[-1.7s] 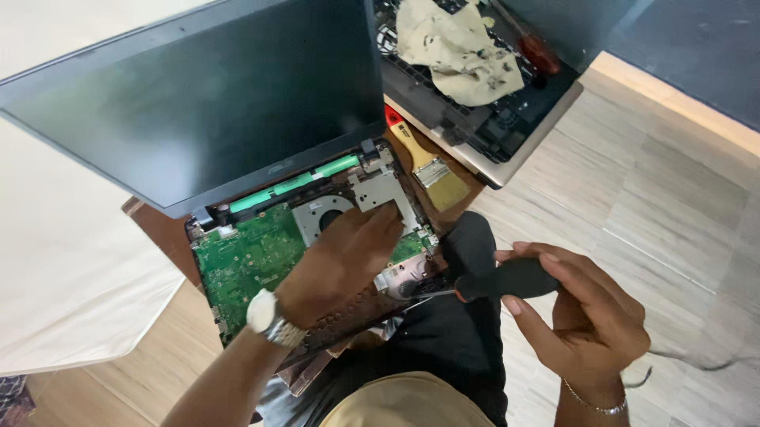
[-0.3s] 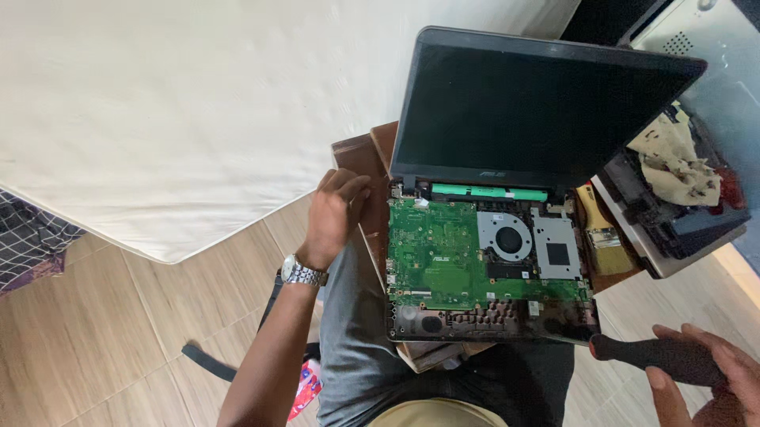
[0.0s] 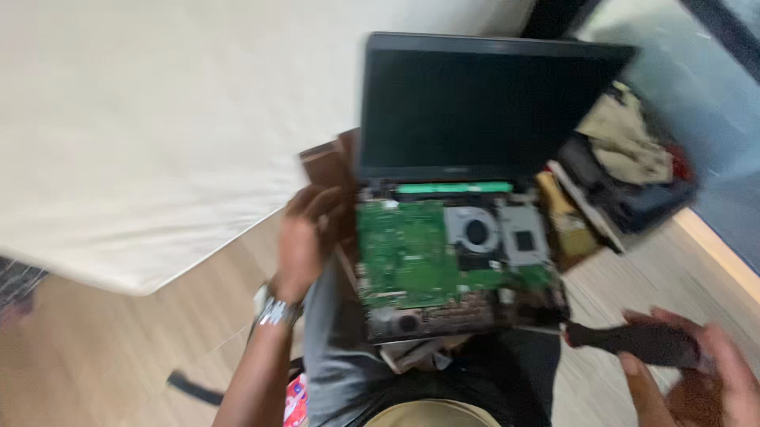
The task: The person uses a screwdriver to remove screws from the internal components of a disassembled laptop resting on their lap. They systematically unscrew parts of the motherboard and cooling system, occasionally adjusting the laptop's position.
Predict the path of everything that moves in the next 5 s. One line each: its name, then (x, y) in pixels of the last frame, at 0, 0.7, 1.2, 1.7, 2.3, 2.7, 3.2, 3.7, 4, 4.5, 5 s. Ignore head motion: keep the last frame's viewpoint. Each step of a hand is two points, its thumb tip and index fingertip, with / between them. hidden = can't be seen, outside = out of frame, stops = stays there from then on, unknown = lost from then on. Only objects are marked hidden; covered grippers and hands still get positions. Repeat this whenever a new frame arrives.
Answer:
black and red screwdriver: (620, 340) (677, 270) (658, 260) (659, 260) (655, 255) (658, 247) (658, 248) (659, 246) (667, 242) (668, 244) (663, 252)
left hand: (338, 205)/(344, 195) (540, 351)/(541, 289) (522, 340)/(534, 292) (519, 341)/(535, 294) (521, 340)/(538, 291) (523, 341)/(539, 291) (524, 339)/(541, 292) (520, 341)/(541, 291) stops
right hand: (625, 349)/(691, 315) (682, 289)/(744, 263) (662, 276)/(713, 248) (664, 275)/(718, 250) (636, 254)/(726, 242) (663, 256)/(696, 228) (681, 261)/(712, 231) (673, 257)/(704, 231) (691, 256)/(717, 222) (688, 259)/(719, 228) (667, 258)/(703, 236)

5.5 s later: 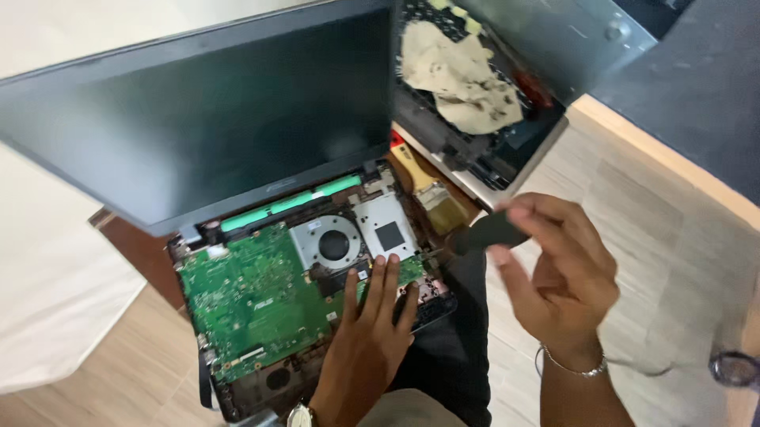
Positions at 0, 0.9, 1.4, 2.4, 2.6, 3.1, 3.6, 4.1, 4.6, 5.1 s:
black and red screwdriver: (483, 235) (491, 236) (506, 235) (546, 267) (533, 265) (513, 269) (515, 309) (456, 289) (453, 279) (465, 278)
left hand: (414, 340)/(418, 284) (415, 333)/(423, 280) (424, 306)/(413, 264) (295, 295)/(305, 298) (160, 284)/(161, 281) (165, 260)/(157, 252) (175, 317)/(171, 309) (207, 332)/(185, 315) (195, 336)/(177, 315) (200, 327)/(185, 316)
right hand: (491, 246)/(514, 212) (505, 250)/(524, 197) (521, 249)/(547, 200) (573, 266)/(613, 229) (568, 265)/(589, 223) (538, 267)/(555, 226) (528, 298)/(574, 253) (444, 299)/(445, 287) (441, 292)/(453, 305) (467, 295)/(458, 261)

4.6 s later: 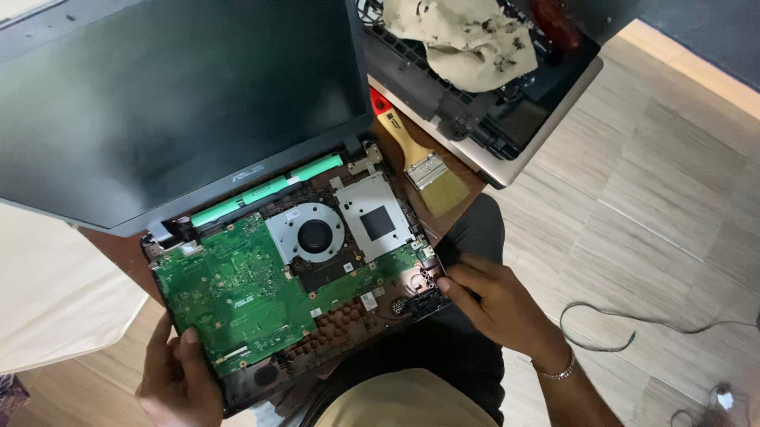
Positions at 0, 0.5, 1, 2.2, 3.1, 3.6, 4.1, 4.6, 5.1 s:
black and red screwdriver: (457, 268) (470, 266) (471, 295) (518, 280) (491, 287) (465, 280) (466, 274) (469, 284) (471, 281)
left hand: (187, 334)/(169, 313) (184, 330)/(170, 318) (355, 380)/(344, 364) (429, 333)/(426, 273) (424, 328)/(422, 272) stops
right hand: (442, 283)/(457, 296) (473, 287)/(463, 247) (450, 307)/(448, 231) (531, 281)/(596, 249) (494, 299)/(528, 261) (477, 299)/(496, 257) (469, 283)/(500, 257) (482, 309)/(499, 264) (520, 318)/(509, 249)

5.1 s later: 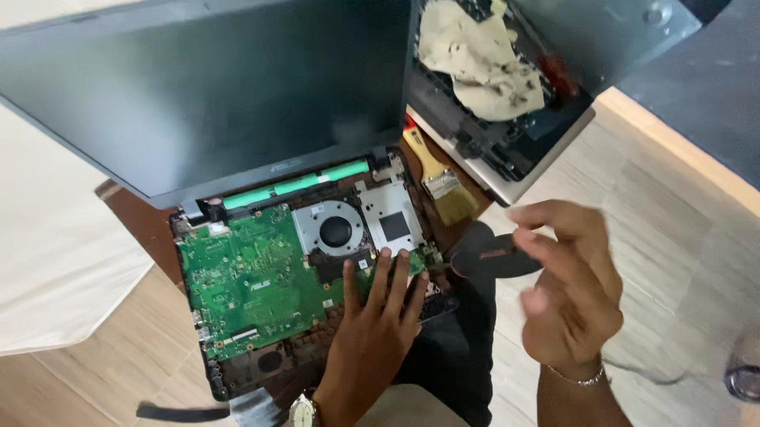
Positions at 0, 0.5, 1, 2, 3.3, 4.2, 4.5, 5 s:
black and red screwdriver: (490, 259) (500, 256) (497, 252) (498, 250) (496, 263) (502, 259) (516, 254) (553, 282)
left hand: (421, 328)/(430, 273) (419, 328)/(429, 274) (425, 326)/(431, 273) (420, 335)/(431, 277) (420, 332)/(428, 275) (418, 329)/(428, 275) (429, 330)/(423, 275) (420, 282)/(426, 264)
right hand: (532, 289)/(524, 234) (538, 272)/(533, 231) (538, 267)/(536, 227) (496, 265)/(513, 239) (499, 284)/(520, 241) (514, 273)/(535, 245) (521, 268)/(554, 238) (569, 291)/(624, 260)

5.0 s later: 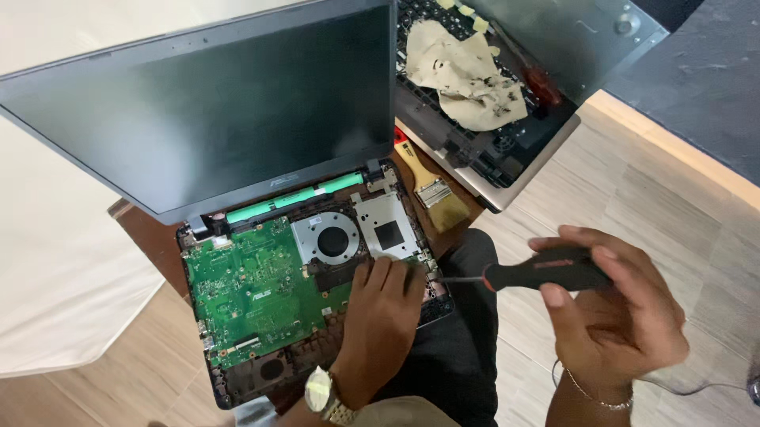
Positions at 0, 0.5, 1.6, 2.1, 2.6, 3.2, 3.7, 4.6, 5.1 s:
black and red screwdriver: (534, 274) (568, 287) (522, 286) (512, 307) (443, 364) (381, 347) (298, 339) (286, 343) (282, 331)
open ASUS laptop with exposed motherboard: (286, 189) (286, 189) (286, 189) (269, 190) (275, 192) (272, 194) (259, 193) stops
left hand: (416, 284)/(421, 267) (417, 280)/(423, 274) (176, 253)/(170, 250) (176, 338)/(208, 352) (203, 344)/(201, 380) (204, 348)/(199, 390) (292, 372)/(282, 334) stops
right hand: (551, 283)/(598, 250) (571, 294)/(616, 271) (518, 284)/(547, 250) (524, 298)/(574, 256) (460, 365)/(488, 314) (401, 358)/(433, 305) (321, 354)/(316, 329) (294, 357)/(297, 338) (289, 366)/(314, 306)

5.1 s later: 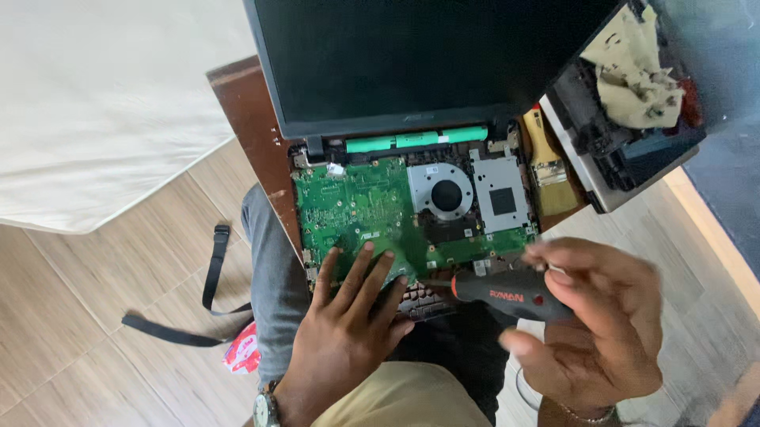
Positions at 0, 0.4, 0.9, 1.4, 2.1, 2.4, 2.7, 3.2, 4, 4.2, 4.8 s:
left hand: (418, 321)/(402, 283) (414, 321)/(401, 284) (415, 320)/(401, 281) (415, 323)/(403, 283) (414, 319)/(401, 282) (415, 319)/(402, 282) (416, 319)/(401, 279) (411, 307)/(403, 283) (409, 284)/(410, 278) stops
right hand: (513, 328)/(557, 275) (531, 316)/(578, 276) (520, 317)/(558, 291) (506, 327)/(562, 284) (529, 346)/(564, 263) (516, 327)/(565, 279) (522, 311)/(569, 282) (520, 319)/(574, 283) (526, 314)/(579, 293) (569, 345)/(573, 293) (517, 320)/(566, 289)

